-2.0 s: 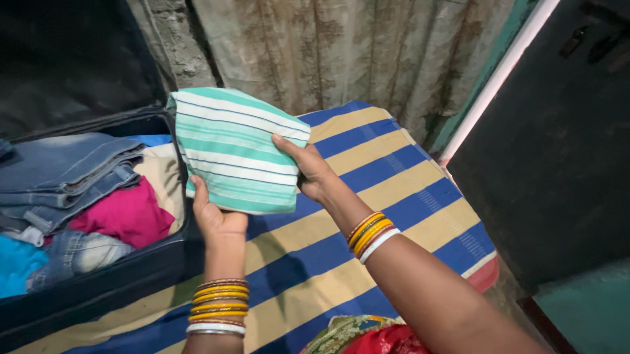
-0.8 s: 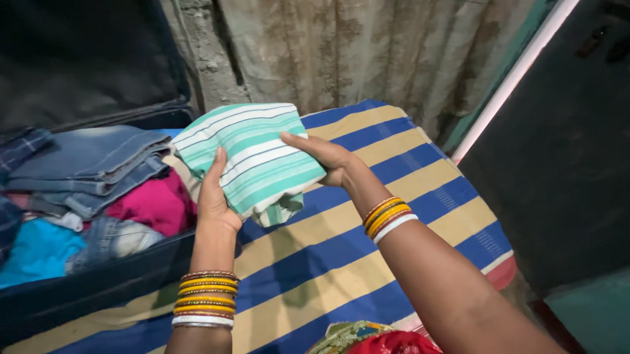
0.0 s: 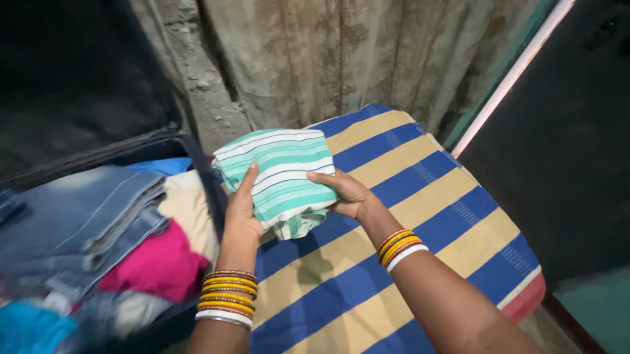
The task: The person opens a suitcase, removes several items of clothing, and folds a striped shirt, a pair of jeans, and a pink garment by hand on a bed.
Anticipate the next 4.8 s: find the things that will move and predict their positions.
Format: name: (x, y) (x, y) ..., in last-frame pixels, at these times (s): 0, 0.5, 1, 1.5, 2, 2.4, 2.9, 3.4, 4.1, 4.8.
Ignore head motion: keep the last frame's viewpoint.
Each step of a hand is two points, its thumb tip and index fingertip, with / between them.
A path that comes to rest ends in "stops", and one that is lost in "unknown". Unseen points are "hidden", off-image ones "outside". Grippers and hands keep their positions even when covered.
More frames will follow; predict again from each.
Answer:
green and white striped shirt: (280, 180) (284, 188) (271, 176) (267, 165) stops
blue denim shorts with button: (77, 226) (77, 226) (77, 226) (77, 226) (77, 226) (77, 226) (77, 226) (77, 226) (77, 226) (97, 206)
left hand: (257, 165)/(262, 160) (261, 189)/(267, 193) (254, 184)/(252, 184) (264, 162)/(242, 146) (271, 172)/(250, 162) (266, 202)/(242, 199) (261, 172)/(245, 176) (196, 174)/(167, 172) (73, 223)/(69, 223) (44, 241)/(59, 233)
right hand: (309, 175)/(299, 168) (303, 180)/(297, 177) (291, 172)/(290, 168) (267, 158)/(267, 136) (269, 171)/(264, 155) (289, 188)/(294, 167) (285, 177)/(295, 163) (228, 171)/(236, 160) (124, 248)/(116, 202) (106, 267)/(93, 226)

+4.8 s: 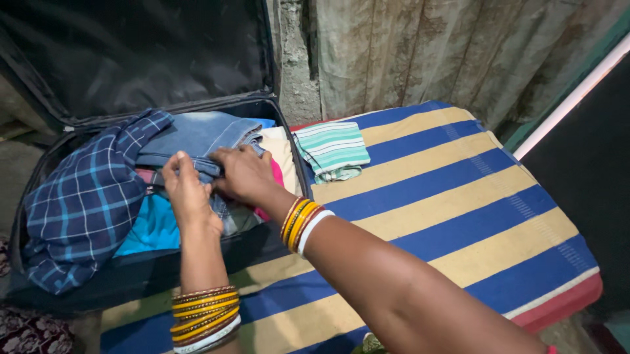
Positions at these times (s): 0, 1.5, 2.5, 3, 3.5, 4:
blue denim shorts with button: (202, 146) (341, 190) (346, 172) (351, 175) (375, 182) (361, 161)
left hand: (180, 154)/(184, 154) (351, 198)/(356, 178) (346, 136)/(350, 115) (371, 101)/(359, 115) (419, 136)/(389, 92) (332, 126)/(321, 114)
right hand: (215, 186)/(210, 153) (370, 152)/(377, 151) (390, 122)/(374, 123) (374, 109)/(372, 117) (418, 91)/(387, 107) (423, 117)/(420, 110)

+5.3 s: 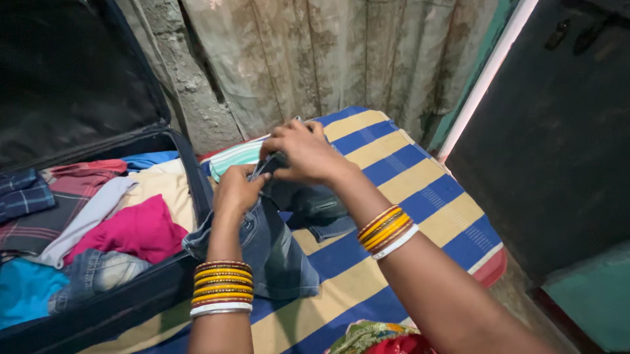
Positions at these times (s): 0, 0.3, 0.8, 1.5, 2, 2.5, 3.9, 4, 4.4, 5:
blue denim shorts with button: (276, 216) (274, 220) (277, 220) (280, 203) (279, 197) (259, 165) (287, 170) (294, 171) (292, 182) (279, 174)
left hand: (268, 176)/(262, 172) (265, 171)/(265, 182) (269, 161)/(277, 168) (265, 178)/(243, 172) (233, 159)/(232, 157) (214, 128)/(214, 128) (221, 164)/(240, 177) (233, 169)/(258, 174) (240, 164)/(256, 163) (238, 159)/(238, 153)
right hand: (280, 174)/(269, 162) (272, 188)/(266, 152) (270, 180)/(274, 161) (273, 152)/(280, 127) (271, 180)/(255, 142) (249, 165)/(242, 101) (292, 117)/(286, 119) (295, 117)/(291, 123) (317, 119)/(317, 114) (315, 156)/(303, 123)

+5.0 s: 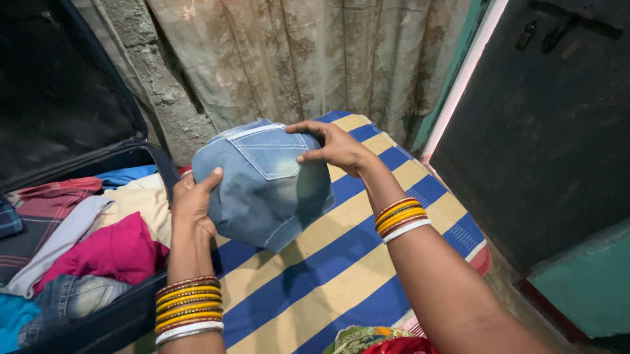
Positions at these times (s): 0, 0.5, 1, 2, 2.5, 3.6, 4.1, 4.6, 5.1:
blue denim shorts with button: (264, 184) (266, 197) (280, 193) (270, 180) (258, 186) (265, 186) (247, 171) (272, 158) (264, 159)
left hand: (221, 171)/(221, 166) (214, 172)/(182, 160) (270, 191)/(245, 147) (275, 175)/(258, 152) (227, 170)/(239, 163) (222, 161)/(239, 155) (265, 187)/(259, 154) (249, 161)/(226, 148) (230, 174)/(245, 172)
right hand: (299, 165)/(285, 132) (295, 167)/(286, 139) (273, 151)/(283, 143) (281, 124)/(276, 138) (267, 185)/(285, 157) (256, 185)/(245, 157) (275, 119)/(260, 137) (295, 146)/(292, 134) (308, 139)/(296, 130)

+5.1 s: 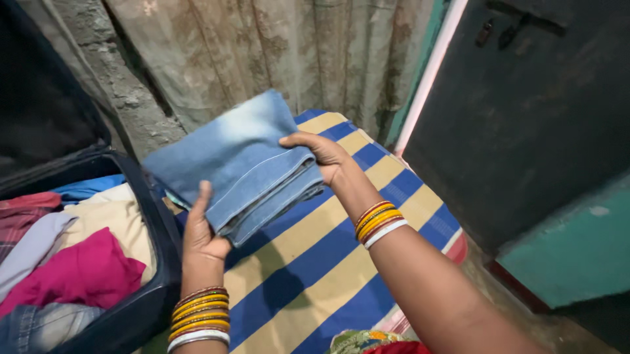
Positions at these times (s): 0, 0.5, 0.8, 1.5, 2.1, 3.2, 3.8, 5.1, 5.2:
blue denim shorts with button: (241, 167) (249, 163) (265, 177) (264, 155) (275, 154) stops
small faded elastic-waist denim shorts: (49, 327) (49, 327) (49, 327) (49, 327) (49, 327) (49, 327) (49, 327) (42, 331) (23, 325)
left hand: (206, 184)/(222, 181) (220, 187)/(228, 177) (243, 200)/(244, 199) (251, 171)/(226, 159) (267, 169)/(244, 164) (253, 190)/(233, 190) (232, 207)/(201, 190) (57, 300)/(43, 308) (24, 268)/(3, 277)
right hand: (285, 144)/(272, 135) (295, 140)/(290, 139) (299, 155)/(293, 152) (290, 150)/(291, 136) (269, 163)/(267, 150) (268, 178)/(278, 168) (224, 191)/(235, 182) (95, 327)/(84, 281) (81, 318)/(72, 270)

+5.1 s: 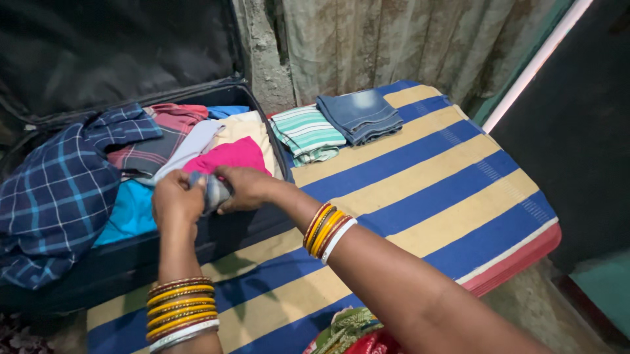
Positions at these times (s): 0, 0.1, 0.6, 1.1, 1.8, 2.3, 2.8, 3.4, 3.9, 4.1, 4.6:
small faded elastic-waist denim shorts: (209, 191) (211, 176) (289, 102) (353, 131) (363, 133) (349, 111) (354, 121) (363, 131) (379, 154) (381, 156) (384, 148)
left hand: (205, 178)/(193, 182) (202, 140)/(187, 143) (263, 97)/(242, 94) (331, 105)/(331, 109) (319, 110)/(322, 118) (320, 120)/(280, 107) (318, 135)/(317, 131) (344, 102)/(342, 109) (342, 108)/(348, 95) (363, 103)/(363, 85) (346, 96)/(339, 106)
right hand: (221, 211)/(217, 174) (218, 198)/(215, 160) (311, 81)/(297, 95) (365, 107)/(353, 103) (362, 110)/(346, 112) (362, 86)/(352, 81) (392, 73)/(382, 69) (362, 111)/(344, 107) (372, 112)/(367, 72) (364, 110)/(361, 99) (364, 100)/(367, 82)

